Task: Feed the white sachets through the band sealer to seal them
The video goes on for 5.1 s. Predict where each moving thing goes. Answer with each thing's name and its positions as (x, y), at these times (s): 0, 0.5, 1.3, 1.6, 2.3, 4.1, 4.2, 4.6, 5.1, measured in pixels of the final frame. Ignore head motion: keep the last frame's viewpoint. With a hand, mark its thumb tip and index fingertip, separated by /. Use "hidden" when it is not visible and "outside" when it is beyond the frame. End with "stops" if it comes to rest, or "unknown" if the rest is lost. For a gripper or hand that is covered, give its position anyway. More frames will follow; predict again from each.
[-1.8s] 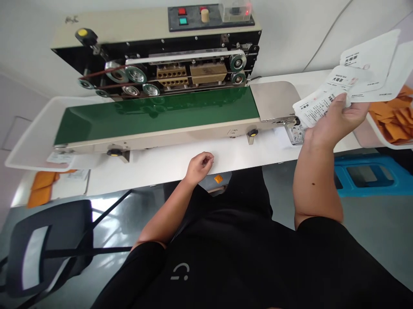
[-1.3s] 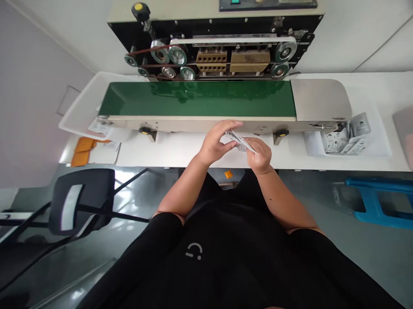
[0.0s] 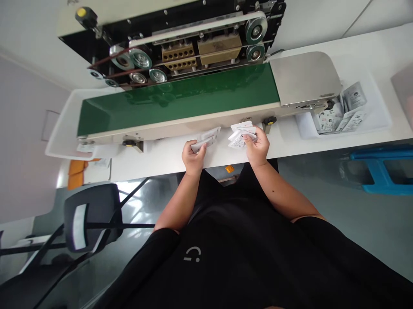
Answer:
stack of white sachets: (224, 137) (217, 136) (223, 141) (224, 144) (222, 137) (219, 140) (219, 140) (219, 141) (218, 144)
white sachet: hidden hidden hidden hidden hidden (257, 55) (251, 56) (215, 65) (215, 65)
left hand: (205, 144)/(197, 145) (207, 137)/(206, 138) (226, 149)/(217, 135) (223, 148)/(221, 140) (221, 146)/(217, 137) (222, 148)/(216, 143) stops
right hand: (244, 136)/(247, 127) (224, 134)/(223, 127) (227, 148)/(226, 138) (228, 147)/(224, 138) (231, 144)/(235, 137) (273, 50)/(270, 58) unknown

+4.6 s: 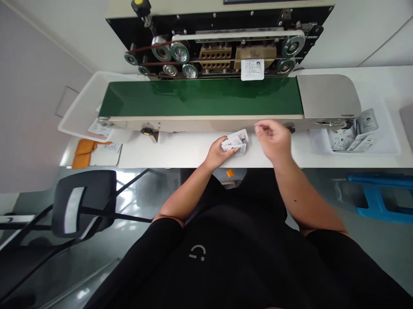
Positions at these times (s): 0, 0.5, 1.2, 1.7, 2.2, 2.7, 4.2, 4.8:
white sachet: hidden (293, 108) (334, 63) (268, 66) (268, 66) (268, 66) (268, 66) hidden
white sachet: hidden hidden hidden hidden hidden hidden (285, 67) (114, 83)
right hand: (258, 126)/(256, 126) (298, 104)/(294, 104) (340, 79)/(339, 73) (292, 76)/(292, 79) (245, 141)/(242, 143) (250, 143)/(249, 144) (288, 73)/(295, 67) (248, 152)/(246, 144)

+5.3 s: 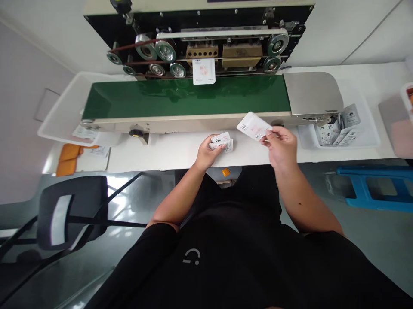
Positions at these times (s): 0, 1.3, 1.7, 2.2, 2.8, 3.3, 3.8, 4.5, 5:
white sachet: (254, 127) (272, 67) (245, 67) (245, 67) (245, 67) (245, 67) (245, 67) (245, 67) hidden
white sachet: hidden hidden hidden hidden hidden hidden (241, 136) (289, 68) (268, 68)
left hand: (225, 146)/(221, 137) (226, 147)/(222, 141) (226, 147)/(222, 140) (228, 150)/(224, 142) (229, 149)/(224, 143) (227, 148)/(221, 139) (229, 149)/(224, 142) (229, 148)/(225, 144) (229, 149)/(226, 145)
right hand: (265, 130)/(268, 131) (272, 75)/(280, 74) (257, 104)/(260, 101) (238, 145)/(233, 152) (237, 149)/(232, 148) (236, 147)/(236, 148) (250, 137)/(251, 138) (297, 77)/(300, 68) (281, 75)/(285, 68)

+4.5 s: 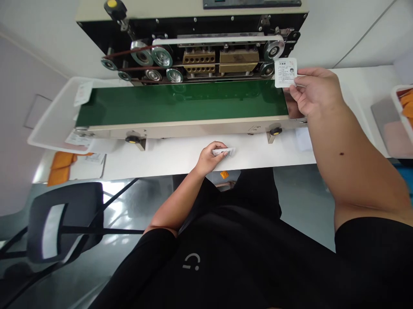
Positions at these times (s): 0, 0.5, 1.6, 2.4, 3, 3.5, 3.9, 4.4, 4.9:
white sachet: (285, 73) (265, 73) (195, 79) (195, 79) (195, 79) (195, 79) hidden hidden hidden
white sachet: hidden hidden hidden (233, 154) (304, 80) (281, 67) (134, 75) stops
right hand: (294, 82)/(297, 74) (278, 81)/(281, 73) (246, 150)/(250, 159) (236, 155)/(238, 157) (302, 97)/(307, 90) (283, 83)/(287, 74) (276, 91)/(286, 86) unknown

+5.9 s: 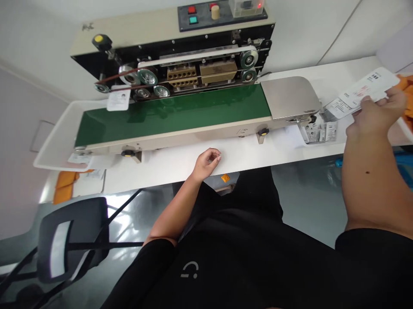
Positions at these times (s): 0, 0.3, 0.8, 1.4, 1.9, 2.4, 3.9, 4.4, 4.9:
stack of white sachets: (322, 123) (320, 123) (222, 156) (225, 153) (219, 152) (222, 153) (213, 155) stops
white sachet: hidden hidden hidden hidden hidden hidden (226, 150) (263, 83) (250, 79)
left hand: (220, 158)/(219, 155) (223, 160)/(222, 156) (223, 159)/(220, 149) (222, 158)/(221, 150) (220, 156)/(215, 150) (224, 159)/(219, 149) (211, 152)/(214, 150) stops

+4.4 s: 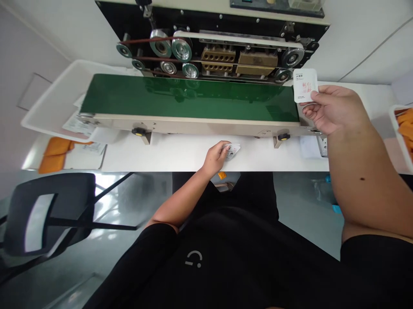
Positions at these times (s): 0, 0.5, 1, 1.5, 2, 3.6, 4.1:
stack of white sachets: (232, 150) (232, 151) (231, 151) (224, 147) (225, 147) (230, 151) (233, 149)
white sachet: (305, 85) (285, 78) (256, 75) (256, 75) (256, 75) (256, 75) hidden
white sachet: hidden hidden hidden (243, 145) (240, 144) (270, 75) (270, 75)
right hand: (307, 94)/(307, 92) (290, 82)/(291, 84) (236, 158)/(241, 154) (245, 145)/(245, 147) (242, 148)/(242, 144) (269, 129)/(273, 125) (237, 154)/(236, 158)

